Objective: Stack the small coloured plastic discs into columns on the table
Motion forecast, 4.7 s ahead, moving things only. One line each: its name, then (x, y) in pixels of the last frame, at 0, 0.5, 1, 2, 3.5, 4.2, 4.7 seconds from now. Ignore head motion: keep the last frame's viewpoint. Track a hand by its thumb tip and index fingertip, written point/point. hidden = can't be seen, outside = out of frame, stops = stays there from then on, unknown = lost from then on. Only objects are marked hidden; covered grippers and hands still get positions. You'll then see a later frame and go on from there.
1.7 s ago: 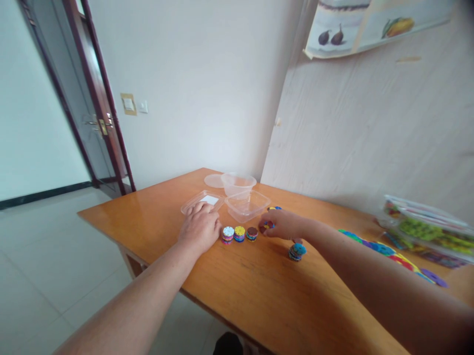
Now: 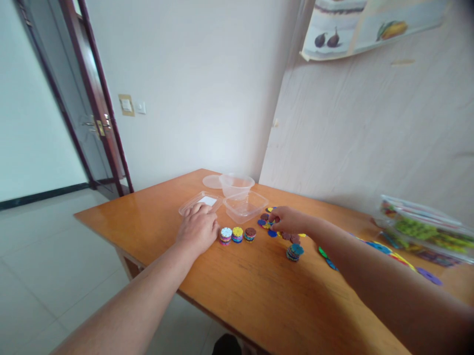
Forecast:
small teal disc: hidden (270, 224) (254, 226) (251, 231) hidden hidden hidden
small dark blue disc: (261, 223) (261, 223) (262, 222) (264, 221) (249, 231) hidden hidden
small dark blue disc: hidden hidden hidden hidden hidden (273, 225) (252, 226)
right hand: (274, 231)/(270, 226) (273, 230)/(271, 226) (255, 233)/(256, 227) (263, 228)/(263, 223) (253, 232)/(255, 224) (274, 232)/(272, 227) (255, 232)/(256, 223)

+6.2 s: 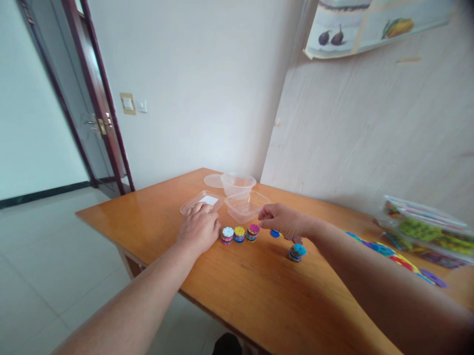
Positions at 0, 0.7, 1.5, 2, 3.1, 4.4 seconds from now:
small pink disc: (264, 224) (264, 224) (250, 220) (239, 231) stops

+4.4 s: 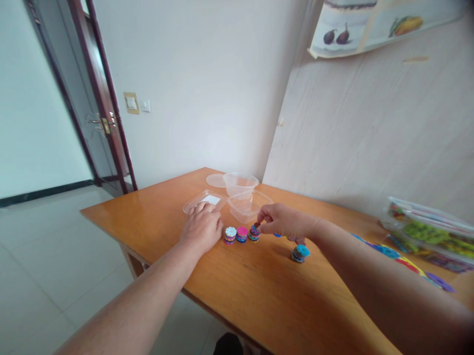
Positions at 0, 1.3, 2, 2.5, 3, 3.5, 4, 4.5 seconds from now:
small dark blue disc: (277, 235) (267, 220) (256, 227) stops
left hand: (219, 222)/(219, 224) (219, 222)/(219, 225) (219, 222)/(220, 224) (215, 219)/(217, 219) (210, 214)/(211, 209) (205, 213)/(208, 206) (198, 220)/(198, 211) (191, 239)/(182, 226)
right hand: (260, 231)/(261, 225) (269, 227)/(270, 224) (294, 242)/(297, 245) (312, 293)/(318, 302) (315, 293)/(319, 300) stops

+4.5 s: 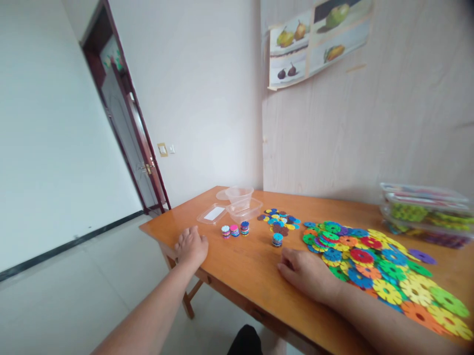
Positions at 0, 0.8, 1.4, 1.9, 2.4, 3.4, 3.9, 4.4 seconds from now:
stack of discs with teal top: (278, 240) (278, 240) (269, 238) (255, 235) stops
right hand: (284, 265)/(289, 270) (290, 237)/(289, 234) (278, 237)/(275, 230) (264, 236)/(264, 232) (281, 222)/(279, 221) (284, 231)/(288, 229) (280, 230)/(282, 234) (286, 225)/(286, 228)

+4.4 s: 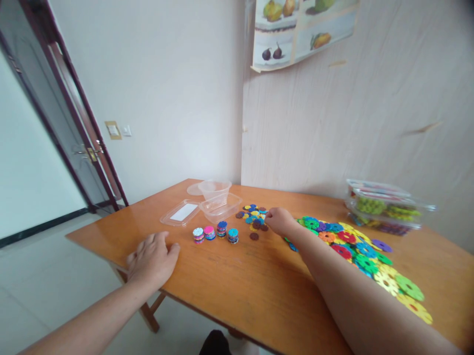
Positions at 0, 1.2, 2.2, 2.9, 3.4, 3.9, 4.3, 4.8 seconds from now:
small brown disc: (264, 228) (260, 232) (254, 237) hidden hidden hidden hidden hidden
small dark blue disc: hidden hidden hidden hidden (258, 224) (258, 224) (259, 223) (254, 233)
right hand: (266, 223)/(266, 226) (257, 228)/(261, 234) (258, 226)/(261, 231) (255, 242)/(257, 238) (265, 224)/(260, 218) (261, 228)/(260, 223) (261, 229)/(263, 230) (257, 235)/(257, 233)

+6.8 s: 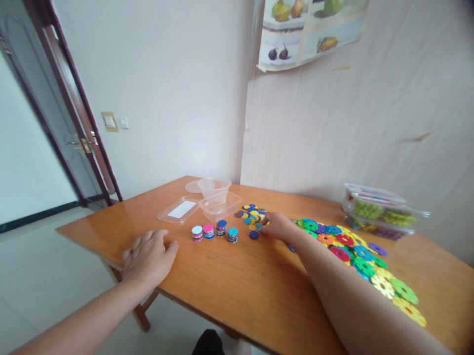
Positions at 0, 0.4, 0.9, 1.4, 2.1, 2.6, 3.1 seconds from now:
small light blue disc: hidden (261, 229) (261, 233) (261, 233) (261, 232) (256, 232) (252, 234)
right hand: (262, 229)/(262, 228) (258, 230)/(260, 228) (263, 221)/(264, 226) (258, 229)/(263, 232) (262, 233)/(266, 233) (255, 236)/(259, 235) (252, 238)/(256, 235)

